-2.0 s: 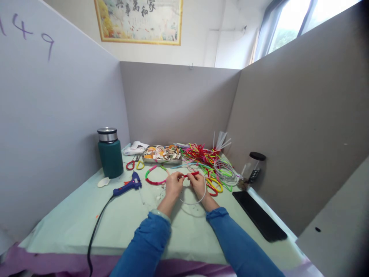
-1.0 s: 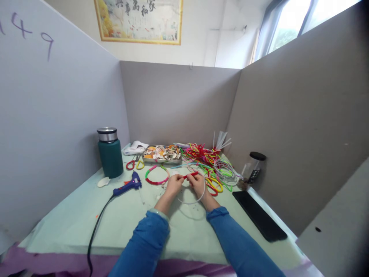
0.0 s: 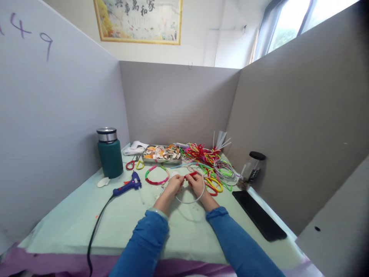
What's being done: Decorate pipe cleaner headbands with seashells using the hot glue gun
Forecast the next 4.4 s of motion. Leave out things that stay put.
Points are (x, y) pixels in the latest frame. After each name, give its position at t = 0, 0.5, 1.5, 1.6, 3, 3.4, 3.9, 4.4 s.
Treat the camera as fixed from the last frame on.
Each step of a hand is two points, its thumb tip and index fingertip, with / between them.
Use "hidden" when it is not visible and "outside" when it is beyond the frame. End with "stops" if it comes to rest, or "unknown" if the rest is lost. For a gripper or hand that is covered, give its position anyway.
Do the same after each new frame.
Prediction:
white headband with red pipe cleaner: (191, 175) (191, 176) (188, 174) (187, 174) (181, 182) (180, 176) hidden hidden
blue hot glue gun: (130, 185) (130, 185) (130, 185) (130, 185) (131, 183) (139, 170) (179, 170) (182, 171)
left hand: (185, 177)/(183, 181) (184, 175)/(184, 181) (183, 176)/(181, 179) (183, 176)/(180, 179) (129, 187)/(125, 185) (136, 178)/(133, 181) (158, 174)/(162, 169) (159, 169)/(167, 158)
right hand: (187, 175)/(187, 181) (187, 174)/(187, 179) (192, 171)/(191, 172) (191, 171)/(191, 173) (184, 174)/(181, 175) (159, 179)/(158, 181) (173, 175)/(171, 176) (177, 177)/(175, 179)

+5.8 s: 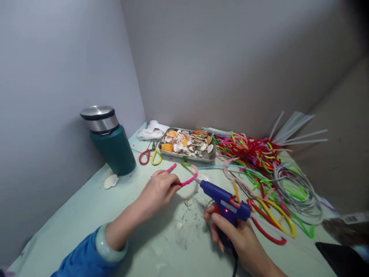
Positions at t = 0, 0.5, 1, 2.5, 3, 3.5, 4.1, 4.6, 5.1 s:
blue hot glue gun: (227, 206) (213, 192) (210, 192) (216, 208) (206, 211) stops
pink, red and green pipe cleaner headband: (180, 175) (181, 166) (182, 167) (176, 181) stops
small white seashell: (179, 225) (179, 225) (179, 225) (177, 198) (174, 195) (173, 195) (172, 193) stops
left hand: (179, 184)/(179, 188) (177, 170)/(179, 172) (177, 170)/(178, 174) (179, 199)/(175, 198) (175, 195)/(171, 193) (175, 196)/(170, 194) (175, 193)/(170, 191) stops
right hand: (212, 212)/(206, 212) (203, 197)/(201, 202) (202, 200)/(204, 211) (208, 219)/(207, 226) (203, 227)/(205, 232) (203, 226)/(204, 231) stops

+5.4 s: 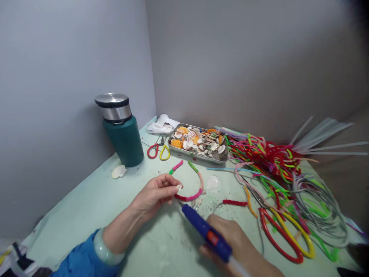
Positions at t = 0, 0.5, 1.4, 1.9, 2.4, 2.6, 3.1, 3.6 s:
blue hot glue gun: (208, 233) (188, 257) stops
pink, red and green pipe cleaner headband: (186, 180) (185, 181) (187, 177) (186, 177) (186, 178) (186, 178) (190, 170) (194, 172)
small white seashell: (180, 187) (179, 190) (181, 185) (181, 184) (181, 186) (182, 183) (189, 169) (195, 166)
left hand: (181, 189)/(176, 186) (181, 191)/(177, 190) (177, 189)/(182, 184) (178, 188)/(182, 186) (180, 187)/(181, 187) (182, 185)/(181, 184) (190, 171)/(193, 170) (196, 166)/(202, 168)
right hand: (200, 248)/(208, 249) (196, 204)/(193, 205) (187, 186)/(183, 185) (186, 187)/(182, 186) (188, 188)/(183, 189) (190, 185)/(185, 186) (198, 172)/(193, 169) (200, 171)/(197, 165)

